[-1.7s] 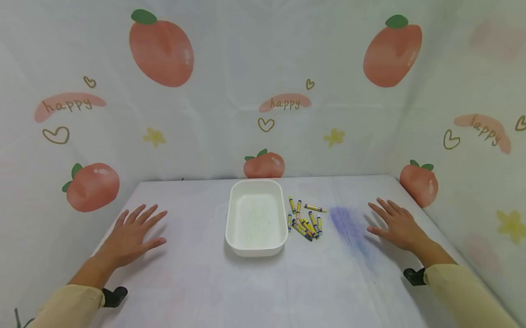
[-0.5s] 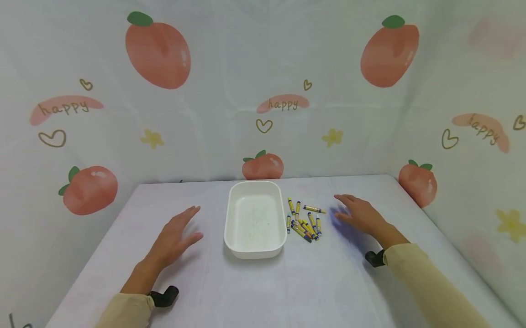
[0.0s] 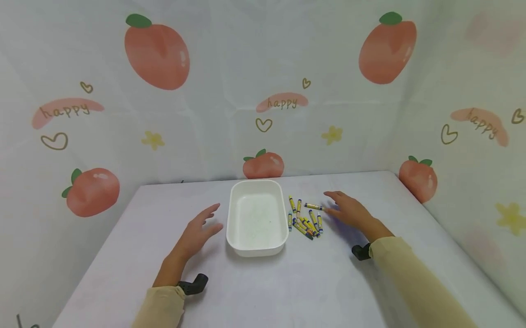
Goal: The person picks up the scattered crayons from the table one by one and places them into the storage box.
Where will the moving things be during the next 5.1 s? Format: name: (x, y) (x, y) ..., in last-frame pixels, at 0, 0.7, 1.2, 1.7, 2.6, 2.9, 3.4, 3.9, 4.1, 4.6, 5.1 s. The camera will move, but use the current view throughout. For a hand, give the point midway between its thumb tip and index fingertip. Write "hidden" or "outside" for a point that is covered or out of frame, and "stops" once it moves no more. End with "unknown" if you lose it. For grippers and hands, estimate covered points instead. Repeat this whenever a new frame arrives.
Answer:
peach crayon in yellow wrapper: (314, 207) (314, 207) (314, 207) (310, 206) (297, 196) (291, 192) (280, 188) (267, 188) (264, 188) (259, 191) (254, 195)
left hand: (218, 216) (228, 217) stops
right hand: (324, 203) (313, 202) (311, 203) (309, 206) (293, 199) (288, 194) (278, 189) (266, 191) (263, 192) (257, 194) (254, 197)

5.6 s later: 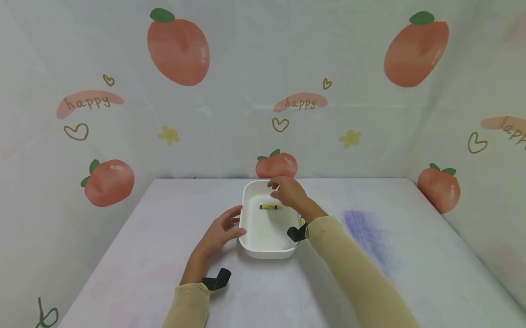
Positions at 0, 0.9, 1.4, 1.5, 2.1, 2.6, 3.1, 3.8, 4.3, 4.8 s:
pinkish crayon in yellow wrapper: (312, 209) (312, 209) (312, 209) (312, 209) (312, 209) (312, 209) (311, 208) (309, 207) (305, 201) (295, 191)
right hand: (268, 192) (297, 195) (306, 204) (307, 204) (309, 205) (310, 206) (308, 206) (306, 207) (303, 198) (293, 191)

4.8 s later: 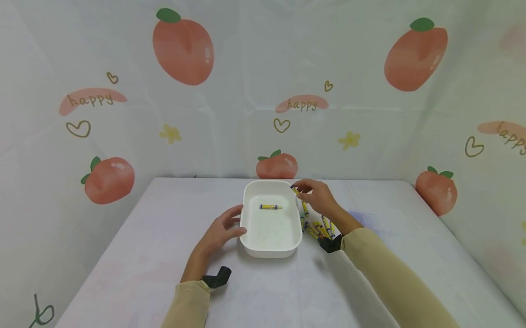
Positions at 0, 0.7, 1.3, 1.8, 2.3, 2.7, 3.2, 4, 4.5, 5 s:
pinkish crayon in yellow wrapper: (297, 191) (281, 188) (272, 194) (270, 197) (270, 209) stops
right hand: (294, 191) (278, 188) (269, 196) (266, 201) (266, 199) (268, 196) (278, 194) (297, 194) (304, 196) (303, 200)

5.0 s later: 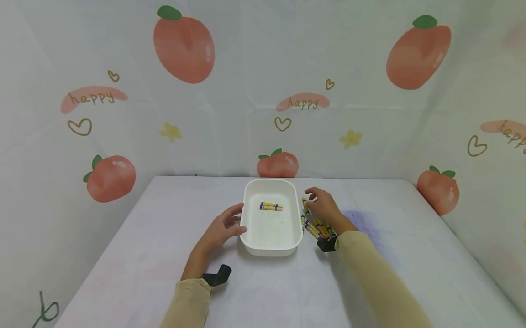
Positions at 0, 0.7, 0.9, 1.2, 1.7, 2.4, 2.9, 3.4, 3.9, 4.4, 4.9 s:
lime crayon in yellow wrapper: (306, 206) (304, 204) (304, 204) (306, 199) (308, 198) (293, 193) (278, 199) (271, 205) (271, 206) (264, 232) (264, 232)
right hand: (304, 199) (301, 202) (303, 202) (305, 201) (304, 197) (289, 192) (275, 200) (269, 206) (267, 207) (268, 203) (273, 199)

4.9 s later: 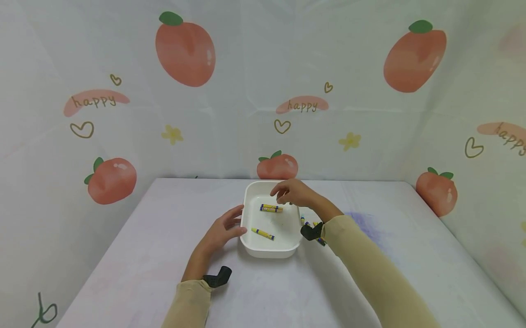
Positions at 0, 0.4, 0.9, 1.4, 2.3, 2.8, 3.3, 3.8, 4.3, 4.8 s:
light blue crayon in yellow wrapper: (303, 224) (303, 224) (303, 224) (303, 224) (303, 221) (303, 218) (304, 218) (308, 207) (305, 199) (295, 199)
right hand: (272, 200) (283, 201) (299, 206) (303, 212) (300, 220) (299, 219) (300, 215) (304, 204) (300, 195) (288, 197)

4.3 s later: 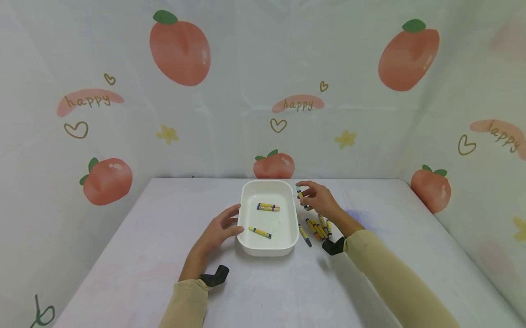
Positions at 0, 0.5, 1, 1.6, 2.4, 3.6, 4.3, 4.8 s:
light blue crayon in yellow wrapper: (302, 198) (291, 198) (277, 198) (271, 208) (261, 228) stops
right hand: (297, 194) (285, 195) (272, 197) (265, 208) (262, 202) (301, 206) (301, 223) (298, 229)

